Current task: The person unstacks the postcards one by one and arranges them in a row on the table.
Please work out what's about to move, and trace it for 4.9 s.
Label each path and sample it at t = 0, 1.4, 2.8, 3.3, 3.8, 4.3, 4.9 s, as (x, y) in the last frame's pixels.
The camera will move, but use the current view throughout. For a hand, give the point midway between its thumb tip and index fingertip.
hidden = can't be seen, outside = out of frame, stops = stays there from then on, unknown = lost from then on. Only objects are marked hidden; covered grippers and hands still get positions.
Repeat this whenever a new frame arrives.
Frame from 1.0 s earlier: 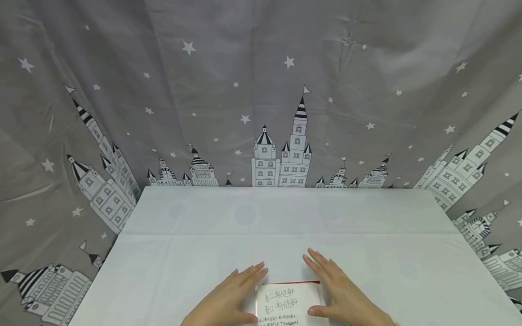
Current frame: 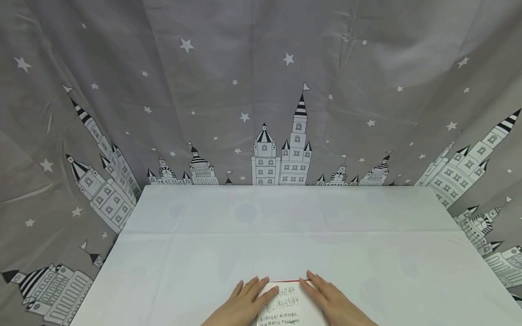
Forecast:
cream postcard with handwriting: (290, 307) (289, 298) (257, 260) (250, 251) (240, 243) (234, 235) (229, 228)
left hand: (267, 310) (264, 302) (228, 263) (219, 255) (213, 246) (207, 238) (204, 230)
right hand: (293, 307) (295, 299) (265, 261) (254, 252) unknown

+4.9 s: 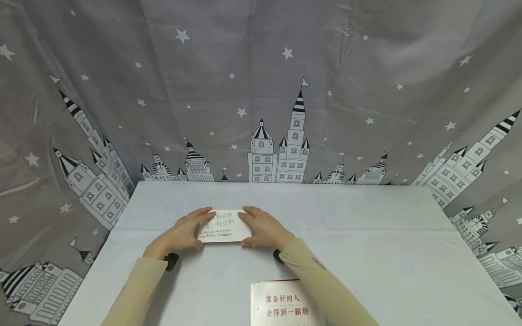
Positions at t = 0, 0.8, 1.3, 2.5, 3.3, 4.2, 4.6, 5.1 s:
left hand: (199, 228) (197, 221) (198, 218) (200, 218) (221, 229) (235, 248) (243, 264) (253, 290)

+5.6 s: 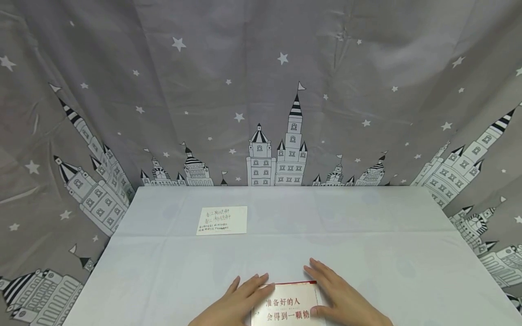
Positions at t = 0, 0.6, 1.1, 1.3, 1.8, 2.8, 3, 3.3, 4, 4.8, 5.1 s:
pinkish postcard with red text: (285, 310) (285, 310) (285, 310) (285, 310) (285, 309) (284, 290) (284, 286) (283, 279) (281, 259) (278, 243) (276, 239)
right hand: (297, 287) (295, 307) (293, 312) (293, 312) (291, 313) (294, 290) (293, 286) (290, 279) (289, 259) (284, 243) (282, 239)

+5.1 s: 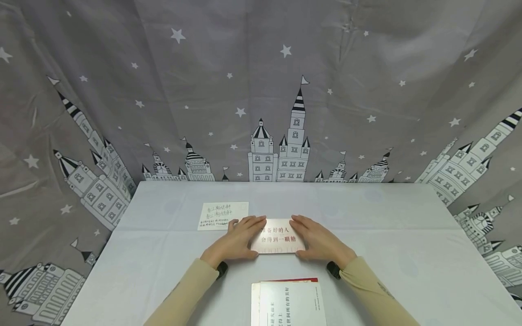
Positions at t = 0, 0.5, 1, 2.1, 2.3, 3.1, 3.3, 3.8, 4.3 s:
pinkish postcard with red text: (277, 235) (276, 228) (275, 224) (273, 216) stops
left hand: (253, 236) (251, 229) (250, 224) (248, 217) (248, 216) (248, 216) (249, 217) (255, 227) (255, 240)
right hand: (283, 236) (282, 229) (280, 224) (278, 216) (278, 216) (279, 217) (280, 218) (282, 223) (285, 235)

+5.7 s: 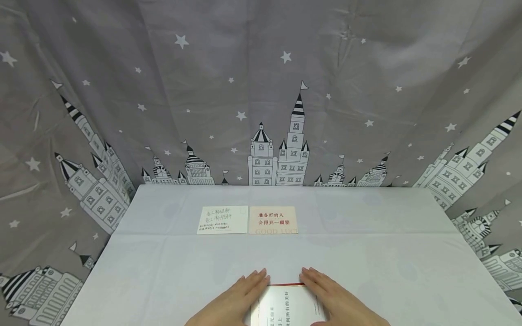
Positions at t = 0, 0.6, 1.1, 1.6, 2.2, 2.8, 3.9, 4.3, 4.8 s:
white postcard with dark printed text: (290, 311) (290, 312) (291, 313) (290, 309) (292, 298) (301, 284) (317, 258) (320, 251) (323, 246)
left hand: (259, 303) (265, 308) (265, 312) (264, 308) (260, 294) (270, 283) (286, 255) (290, 249) (293, 243)
right hand: (293, 298) (290, 311) (290, 314) (292, 311) (295, 298) (305, 284) (320, 258) (324, 252) (326, 246)

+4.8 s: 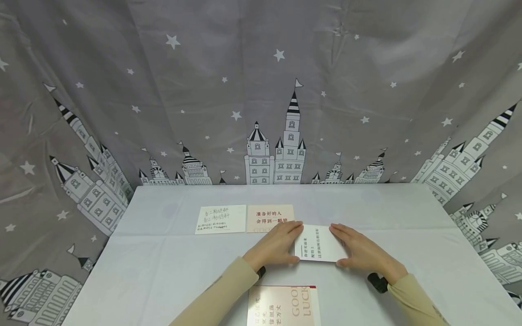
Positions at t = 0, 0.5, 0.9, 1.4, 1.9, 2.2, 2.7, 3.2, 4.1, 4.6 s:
white postcard with dark printed text: (321, 244) (324, 234) (325, 229) (325, 222) (323, 217) stops
left hand: (291, 241) (295, 233) (296, 228) (296, 221) (294, 217) (294, 215) (294, 215) (293, 217) (295, 218) (293, 222)
right hand: (324, 244) (327, 235) (327, 229) (326, 223) (323, 219) stops

